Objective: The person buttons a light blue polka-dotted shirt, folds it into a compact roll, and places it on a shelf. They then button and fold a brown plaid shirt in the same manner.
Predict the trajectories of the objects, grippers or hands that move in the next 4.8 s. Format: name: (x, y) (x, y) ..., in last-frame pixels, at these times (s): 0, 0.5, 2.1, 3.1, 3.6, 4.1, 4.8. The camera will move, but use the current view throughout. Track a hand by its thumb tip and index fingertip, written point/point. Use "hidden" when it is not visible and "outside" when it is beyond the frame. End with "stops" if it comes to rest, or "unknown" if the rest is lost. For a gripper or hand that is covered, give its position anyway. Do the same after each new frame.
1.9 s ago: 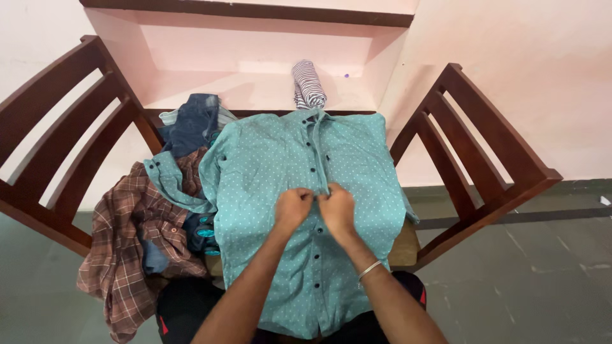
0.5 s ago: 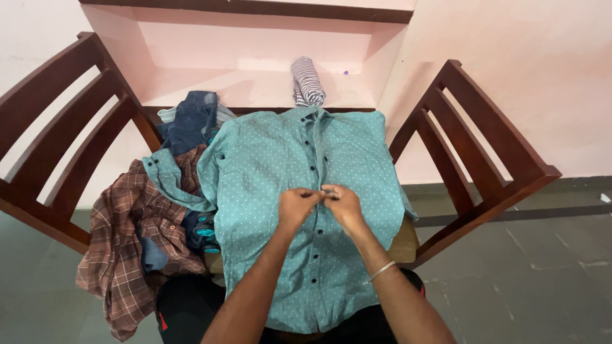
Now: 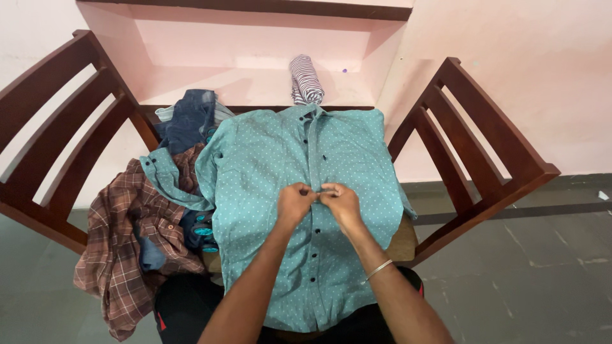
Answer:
light blue polka-dotted shirt: (308, 209) (309, 209) (304, 208) (307, 213) (307, 228) (307, 222) (306, 220)
right hand: (321, 196)/(322, 186) (321, 195)/(323, 185) (321, 195)/(323, 186) (388, 228)/(401, 218) (391, 248)/(403, 243) (308, 191)/(318, 182) (321, 191)/(320, 185)

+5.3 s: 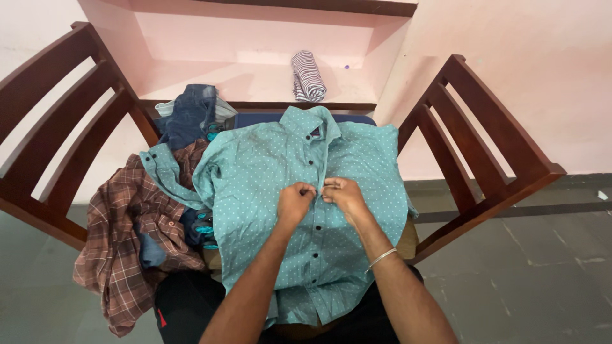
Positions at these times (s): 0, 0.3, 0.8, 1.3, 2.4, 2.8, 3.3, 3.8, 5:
left hand: (312, 191)/(311, 190) (312, 192)/(312, 190) (318, 194)/(311, 190) (317, 195)/(310, 189) (315, 190)/(308, 188) (319, 202)/(311, 199) (319, 222)/(315, 225) (307, 181)/(307, 181) (313, 183)/(307, 180)
right hand: (323, 189)/(322, 183) (323, 191)/(322, 184) (325, 193)/(320, 184) (323, 192)/(319, 185) (321, 195)/(322, 182) (333, 178)/(331, 174) (317, 179)/(318, 182) (320, 181)/(318, 177) (318, 187)/(318, 175)

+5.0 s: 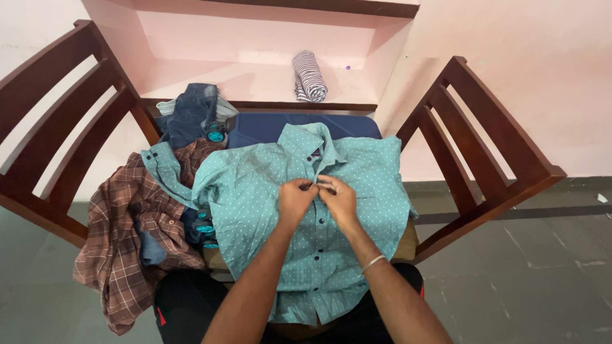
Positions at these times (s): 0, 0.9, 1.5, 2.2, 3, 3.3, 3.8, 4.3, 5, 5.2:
light blue polka-dotted shirt: (310, 232) (310, 234) (310, 234) (308, 234) (309, 219) (308, 213) (306, 215) stops
left hand: (315, 186)/(309, 182) (310, 187)/(310, 186) (310, 187)/(310, 190) (310, 188)/(307, 183) (305, 159)/(302, 157) (302, 158)/(303, 155) (299, 160)/(301, 154) (303, 160)/(299, 157) stops
right hand: (320, 190)/(319, 178) (318, 188)/(322, 176) (318, 190)/(321, 176) (327, 182)/(327, 173) (315, 160)/(318, 141) (310, 157)/(309, 145) (311, 147)/(309, 137) (301, 146)/(306, 143) (305, 153)/(306, 151) (306, 153)/(305, 151)

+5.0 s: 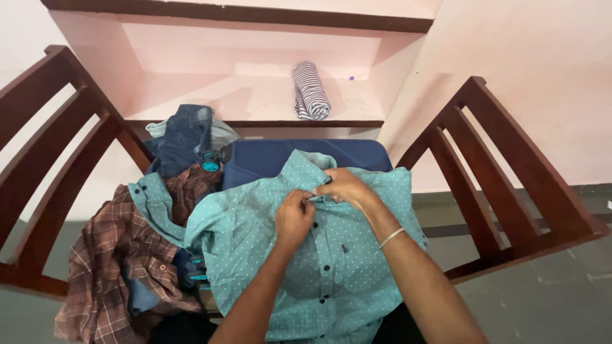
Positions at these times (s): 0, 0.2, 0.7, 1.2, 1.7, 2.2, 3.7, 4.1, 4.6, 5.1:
right hand: (315, 192)/(316, 189) (316, 192)/(315, 188) (318, 195)/(319, 192) (318, 199)/(319, 198) (315, 200)/(316, 198) (315, 198)/(314, 196) (314, 200)/(311, 196) (317, 207)/(313, 197) stops

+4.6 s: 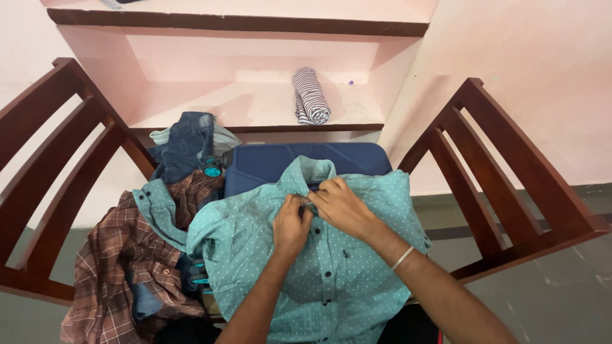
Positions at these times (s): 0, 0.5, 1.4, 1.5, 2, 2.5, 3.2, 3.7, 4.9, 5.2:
light blue polka-dotted shirt: (316, 269) (316, 270) (316, 270) (316, 270) (316, 270) (318, 265) (320, 229) (315, 226) stops
left hand: (309, 208)/(305, 202) (308, 209)/(305, 202) (313, 211)/(308, 208) (314, 212)/(309, 208) (310, 209)/(307, 207) (239, 206)/(230, 198) (256, 151)/(238, 131) (292, 232)/(287, 206) (277, 239)/(279, 215) (212, 212)/(241, 216)
right hand: (318, 208)/(309, 193) (316, 207)/(310, 189) (317, 201)/(320, 199) (317, 202)/(317, 199) (320, 199)/(317, 189) (358, 195)/(361, 182) (360, 146)/(362, 131) (400, 232)/(401, 225) (361, 157)/(360, 139) (321, 234)/(313, 221)

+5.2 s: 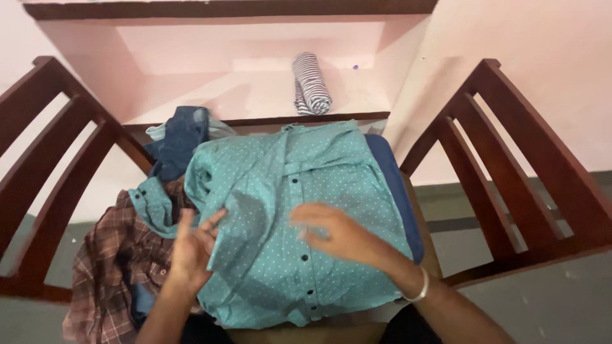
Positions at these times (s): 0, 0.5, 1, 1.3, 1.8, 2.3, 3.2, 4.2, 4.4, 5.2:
light blue polka-dotted shirt: (301, 227) (299, 228) (314, 224) (325, 223) (321, 221) (321, 224) (317, 225) (320, 221) (318, 219) (313, 222)
left hand: (194, 213)/(228, 215) (217, 224)/(229, 222) (285, 258)/(274, 252) (269, 220)/(281, 214) (270, 244)/(293, 245) (261, 252)/(258, 242) (252, 278)/(250, 273) (161, 222)/(159, 234) (130, 204)/(133, 208) (319, 262)/(332, 245)
right hand: (305, 237)/(298, 222) (385, 182)/(395, 176) (411, 182)/(412, 181) (420, 182)/(424, 180) (354, 166)/(346, 167) (383, 167)/(385, 158) (300, 255)/(295, 241) (298, 294)/(297, 264) (303, 288)/(302, 260) (365, 215)/(337, 215)

